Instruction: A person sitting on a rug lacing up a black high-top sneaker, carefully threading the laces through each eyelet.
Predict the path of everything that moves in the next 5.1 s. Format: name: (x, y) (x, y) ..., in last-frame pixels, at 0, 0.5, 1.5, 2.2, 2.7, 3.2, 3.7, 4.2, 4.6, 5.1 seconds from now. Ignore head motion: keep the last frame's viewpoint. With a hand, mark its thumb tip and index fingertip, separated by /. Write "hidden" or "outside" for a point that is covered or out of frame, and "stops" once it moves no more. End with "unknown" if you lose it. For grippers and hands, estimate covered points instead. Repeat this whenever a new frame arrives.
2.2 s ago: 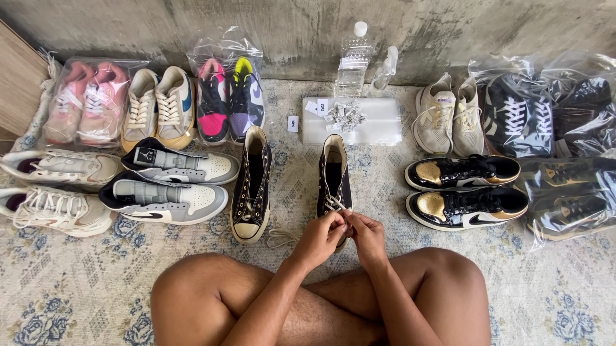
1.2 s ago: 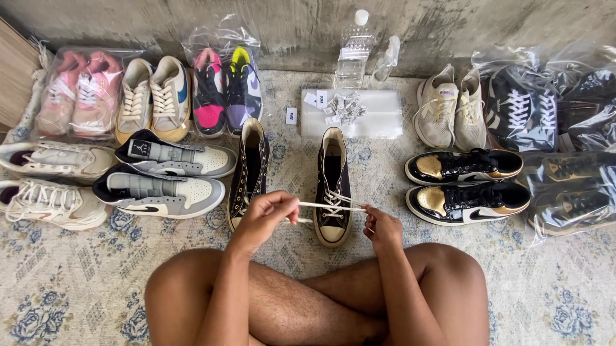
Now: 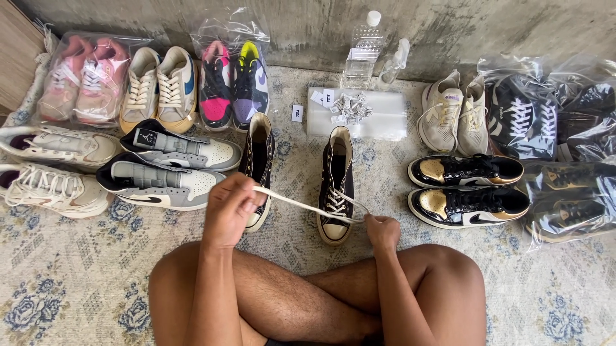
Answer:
left hand: (246, 186)/(247, 199) (332, 231)/(334, 237) (319, 228)/(315, 231) (319, 227)/(313, 230) (327, 212)/(318, 217) (317, 203)/(320, 204) (324, 211)/(325, 216) (319, 197)/(322, 203) (298, 182)/(301, 190) (267, 173)/(269, 186)
right hand: (367, 216)/(369, 222) (337, 218)/(319, 221) (345, 206)/(350, 206) (340, 216)/(345, 221) (320, 235)/(325, 238) (337, 209)/(347, 215) (339, 215)/(345, 218) (348, 215)/(350, 225) (370, 205)/(366, 216) (405, 198)/(395, 205)

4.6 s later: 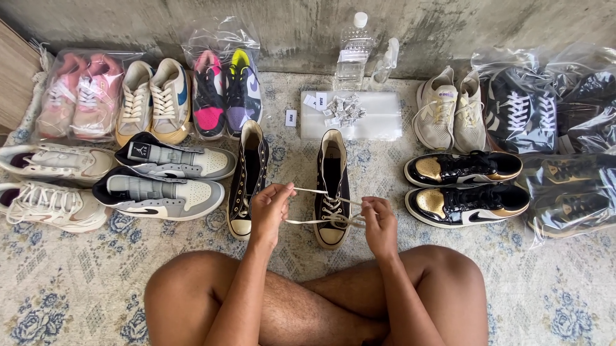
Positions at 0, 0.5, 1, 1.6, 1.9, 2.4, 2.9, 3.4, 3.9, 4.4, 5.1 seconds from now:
white shoelace: (331, 210) (333, 205) (332, 204) (332, 208) (333, 206) (333, 207) (334, 207) (335, 208) (330, 207) (335, 214) (313, 201)
left hand: (290, 186)/(294, 194) (258, 178)/(260, 192) (231, 178)/(241, 180) (311, 228)/(300, 229) (307, 236)/(298, 238) (307, 239)/(291, 236) (310, 240)/(297, 253) (325, 263)/(313, 257) (308, 231)/(298, 230) (332, 224)/(333, 197) (335, 207)/(338, 203)
right hand: (365, 205)/(362, 217) (398, 198)/(388, 205) (430, 196)/(420, 218) (363, 214)/(367, 217) (359, 217)/(357, 220) (363, 216)/(363, 224) (364, 217)/(365, 223) (349, 223)/(350, 229) (343, 223)/(345, 227) (356, 224)/(354, 230) (348, 196)/(352, 195)

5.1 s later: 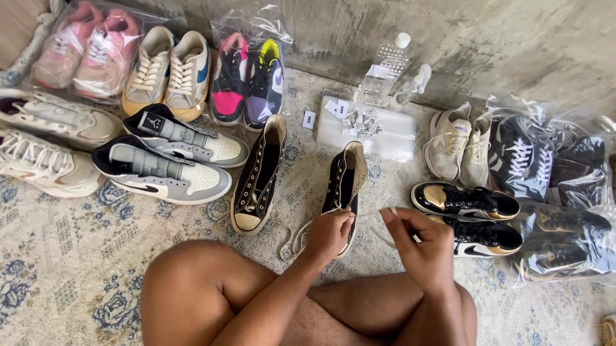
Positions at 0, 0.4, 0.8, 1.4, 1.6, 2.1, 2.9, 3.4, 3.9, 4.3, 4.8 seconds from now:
white shoelace: (335, 212) (331, 204) (333, 207) (341, 215) (347, 217) (351, 222) (348, 225) (346, 222) stops
left hand: (349, 220)/(352, 217) (348, 220)/(350, 220) (349, 217)/(354, 219) (342, 211)/(343, 215) (347, 216)/(349, 222) (342, 208)/(344, 214) (331, 202)/(334, 204) (328, 199)/(331, 200) (323, 196)/(325, 197) (312, 186)/(315, 187) (307, 182)/(304, 178)
right hand: (386, 216)/(388, 216) (346, 164)/(335, 154) (355, 228)/(346, 209) (352, 235)/(351, 227) (354, 236)/(353, 233) (370, 243)/(368, 246) (374, 252)/(369, 251) (375, 257)/(373, 258) (375, 258)/(373, 259) (382, 262)/(384, 263) (382, 255)/(381, 253)

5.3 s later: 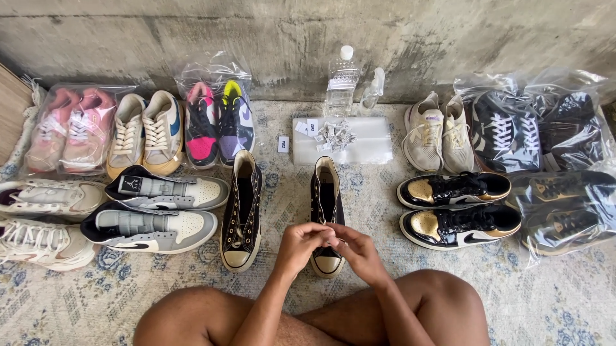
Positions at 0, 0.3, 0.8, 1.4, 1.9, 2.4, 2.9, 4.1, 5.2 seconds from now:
left hand: (337, 234)/(335, 229) (332, 237)/(338, 235) (308, 219)/(310, 216) (336, 250)/(333, 230) (319, 235)/(321, 230) (302, 228)/(305, 224) (286, 218)/(287, 212) (294, 218)/(294, 210) (322, 226)/(317, 221)
right hand: (332, 244)/(326, 226) (336, 240)/(332, 251) (356, 241)/(354, 247) (338, 245)/(335, 248) (329, 250)/(328, 255) (363, 245)/(363, 255) (378, 247)/(376, 259) (365, 243)/(372, 249) (326, 234)/(326, 231)

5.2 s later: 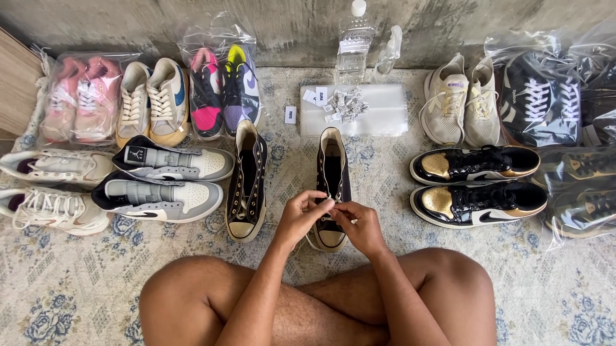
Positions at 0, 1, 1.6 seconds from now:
left hand: (329, 202)/(325, 196) (323, 210)/(314, 205) (317, 212)/(314, 214)
right hand: (333, 210)/(333, 207) (352, 219)/(356, 213) (366, 235)/(367, 213)

